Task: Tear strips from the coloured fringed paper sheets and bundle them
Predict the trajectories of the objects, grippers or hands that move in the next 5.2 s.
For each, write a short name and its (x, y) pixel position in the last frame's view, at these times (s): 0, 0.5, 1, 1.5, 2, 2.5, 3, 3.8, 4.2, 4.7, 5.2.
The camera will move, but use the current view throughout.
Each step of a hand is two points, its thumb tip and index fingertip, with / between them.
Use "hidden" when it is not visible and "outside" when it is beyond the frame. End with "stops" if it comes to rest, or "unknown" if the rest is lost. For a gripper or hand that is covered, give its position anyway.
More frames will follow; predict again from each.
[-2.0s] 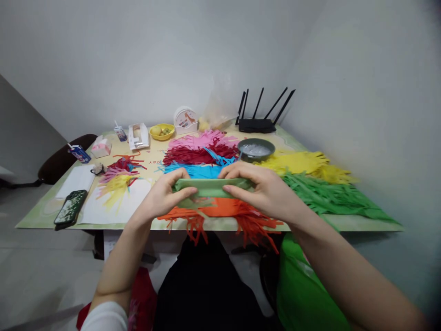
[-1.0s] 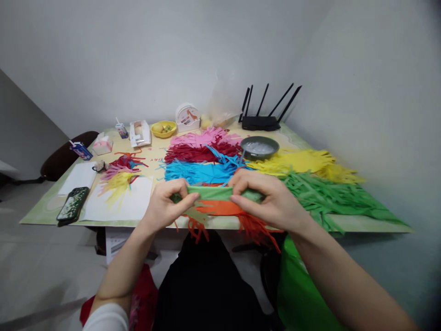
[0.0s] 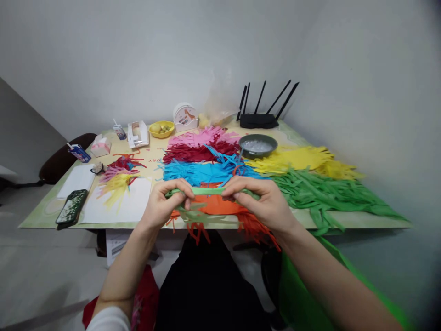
green fringed paper sheet: (207, 191) (208, 187) (211, 193) (207, 187) (205, 193) (211, 198) (210, 198) (184, 163) (185, 167) (182, 174) (184, 177)
left hand: (188, 194)/(193, 199) (197, 194)/(194, 202) (207, 194)/(208, 200) (194, 189)/(200, 184) (192, 192)/(193, 195) (201, 192)/(204, 195) (198, 186)/(204, 184) (170, 139)/(170, 142) (184, 148)/(183, 149) (180, 156)/(180, 156) (181, 159)/(179, 161)
right hand: (231, 193)/(224, 199) (229, 186)/(221, 183) (220, 194)/(213, 191) (222, 189)/(212, 187) (226, 196)/(215, 199) (222, 205)/(209, 197) (206, 190)/(203, 192) (252, 133)/(253, 133) (248, 145)/(252, 142) unknown

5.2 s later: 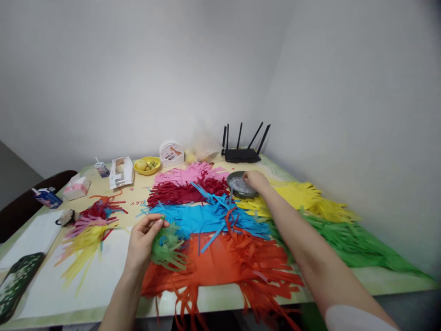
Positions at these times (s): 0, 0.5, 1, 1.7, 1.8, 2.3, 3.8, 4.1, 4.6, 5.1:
green fringed paper sheet: (167, 246) (183, 266) (183, 283) (181, 310) (180, 312) outside (68, 249) (79, 242) stops
orange fringed paper sheet: hidden hidden hidden hidden hidden hidden (209, 269) (209, 269) (222, 270) (222, 272)
small clear plastic fastener: hidden (188, 244) (185, 274) (180, 289) (181, 293) (182, 294) hidden hidden hidden hidden
left hand: (164, 221)/(163, 219) (184, 245)/(185, 245) (184, 278)/(186, 279) (179, 296)/(182, 297) (180, 299)/(184, 298) (184, 302)/(180, 291) (116, 231)/(118, 223) (220, 294)/(216, 277) (215, 276)/(215, 274) (208, 273)/(212, 276)
right hand: (240, 177)/(241, 176) (190, 250)/(187, 245) (188, 278)/(184, 271) (181, 295)/(183, 288) (183, 293)/(185, 288) (182, 296)/(183, 294) (226, 282)/(218, 272) (234, 279)/(228, 280) (236, 278)/(235, 278) (236, 281)/(234, 276)

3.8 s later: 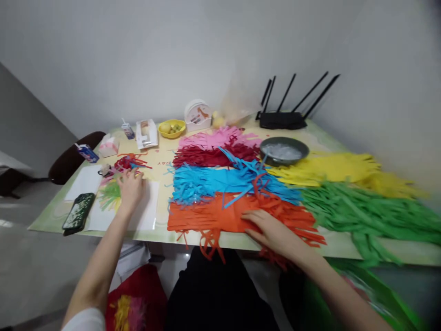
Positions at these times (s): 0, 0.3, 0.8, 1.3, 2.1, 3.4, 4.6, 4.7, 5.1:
orange fringed paper sheet: (227, 214) (227, 214) (247, 217) (247, 218) (175, 180) (253, 248) (287, 248) (283, 247) (261, 241)
left hand: (147, 180)/(148, 175) (241, 234)/(238, 223) (237, 222)/(237, 221) (230, 220)/(233, 222) (149, 181)/(144, 183) (202, 224)/(225, 214) (259, 231)/(250, 222) (253, 228)/(240, 227) (244, 238)/(234, 228)
right hand: (247, 227)/(240, 220) (255, 226)/(249, 226) (257, 226)/(256, 226) (257, 228)/(256, 224) (253, 207)/(252, 194) (303, 233)/(267, 227) (336, 227)/(282, 231) (337, 232)/(290, 237) (270, 228)/(263, 222)

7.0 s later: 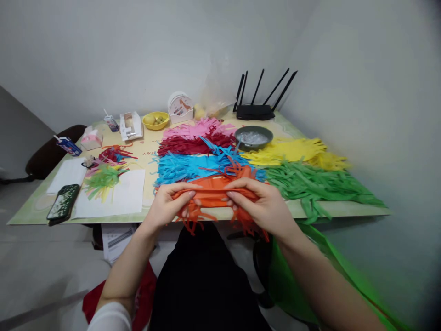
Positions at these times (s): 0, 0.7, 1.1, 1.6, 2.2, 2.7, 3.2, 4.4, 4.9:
orange fringed paper sheet: (210, 193) (210, 196) (212, 198) (209, 192) (207, 199) (208, 190) (208, 196) (189, 160) (191, 180)
left hand: (196, 194)/(201, 191) (193, 197)/(197, 193) (206, 197)/(204, 206) (200, 195)/(206, 192) (196, 197)/(202, 200) (199, 194)/(204, 194) (191, 179)/(199, 175) (188, 142)/(184, 143) (195, 160)/(196, 161)
right hand: (228, 193)/(224, 193) (228, 194)/(223, 189) (224, 196)/(217, 193) (221, 194)/(216, 192) (227, 200)/(216, 204) (216, 195)/(207, 192) (200, 185)/(196, 182) (242, 125)/(243, 126) (201, 160)/(198, 161)

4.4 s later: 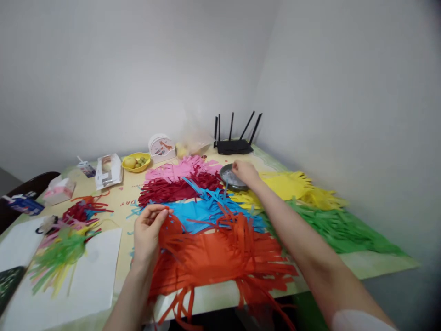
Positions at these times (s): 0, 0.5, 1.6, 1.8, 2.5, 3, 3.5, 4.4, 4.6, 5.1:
orange fringed paper sheet: (171, 234) outside hidden hidden hidden hidden hidden outside outside (10, 311)
small clear plastic fastener: hidden (180, 245) (179, 302) (178, 302) (180, 299) (180, 299) (175, 302) hidden hidden hidden
left hand: (168, 210)/(165, 208) (176, 247)/(178, 246) (178, 306)/(175, 305) (177, 310)/(176, 299) (179, 305)/(182, 305) (172, 307)/(182, 301) (176, 311)/(177, 303) (144, 310)/(146, 308) (42, 318)/(51, 306) (85, 267)/(89, 264)
right hand: (228, 170)/(229, 170) (185, 247)/(181, 247) (183, 303)/(177, 304) (184, 305)/(175, 305) (187, 309)/(180, 304) (180, 307)/(181, 302) (176, 310)/(176, 312) (160, 304)/(159, 300) (174, 309)/(167, 283) (207, 239)/(206, 237)

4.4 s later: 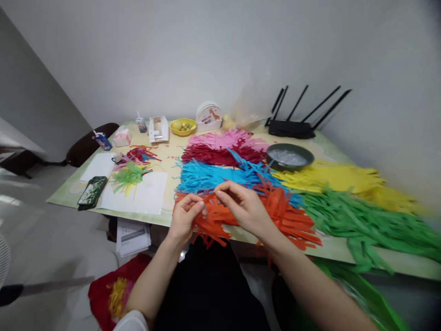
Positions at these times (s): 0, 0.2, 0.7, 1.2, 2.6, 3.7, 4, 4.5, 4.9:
orange fringed paper sheet: (212, 219) (146, 212) (116, 186) (128, 184) stops
blue fringed paper sheet: hidden hidden hidden (231, 178) (235, 176) (237, 170) (228, 157) (143, 112) (232, 183)
left hand: (200, 201)/(198, 205) (133, 194)/(133, 193) (145, 184)/(146, 184) (225, 183)/(226, 178) (227, 186)/(230, 182) (224, 169)/(225, 169) (209, 152)/(210, 151) (137, 111)/(138, 111) (216, 186)/(220, 184)
right hand: (218, 195)/(214, 196) (222, 206)/(215, 195) (245, 187)/(242, 188) (242, 182)/(235, 176) (244, 186)/(241, 185) (228, 187)/(221, 180) (222, 174)/(221, 169) (243, 169)/(237, 175) (245, 191)/(229, 180)

